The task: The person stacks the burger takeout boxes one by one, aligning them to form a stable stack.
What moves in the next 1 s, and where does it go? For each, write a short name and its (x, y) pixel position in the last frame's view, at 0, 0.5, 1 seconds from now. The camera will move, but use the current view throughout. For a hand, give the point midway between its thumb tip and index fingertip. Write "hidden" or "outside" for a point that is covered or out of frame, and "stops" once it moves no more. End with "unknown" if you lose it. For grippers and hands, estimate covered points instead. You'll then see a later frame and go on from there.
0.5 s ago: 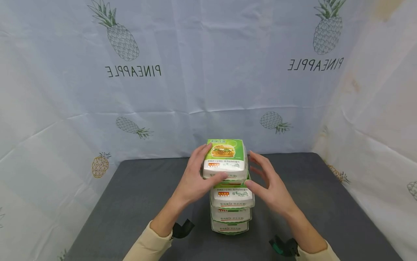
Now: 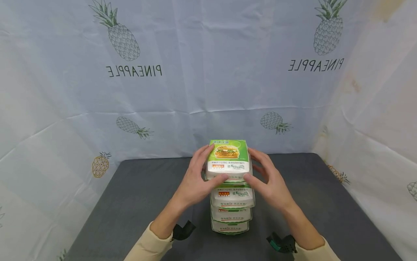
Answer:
green and white burger takeout box: (228, 159) (233, 163) (233, 167)
right hand: (248, 163) (253, 166) (254, 170)

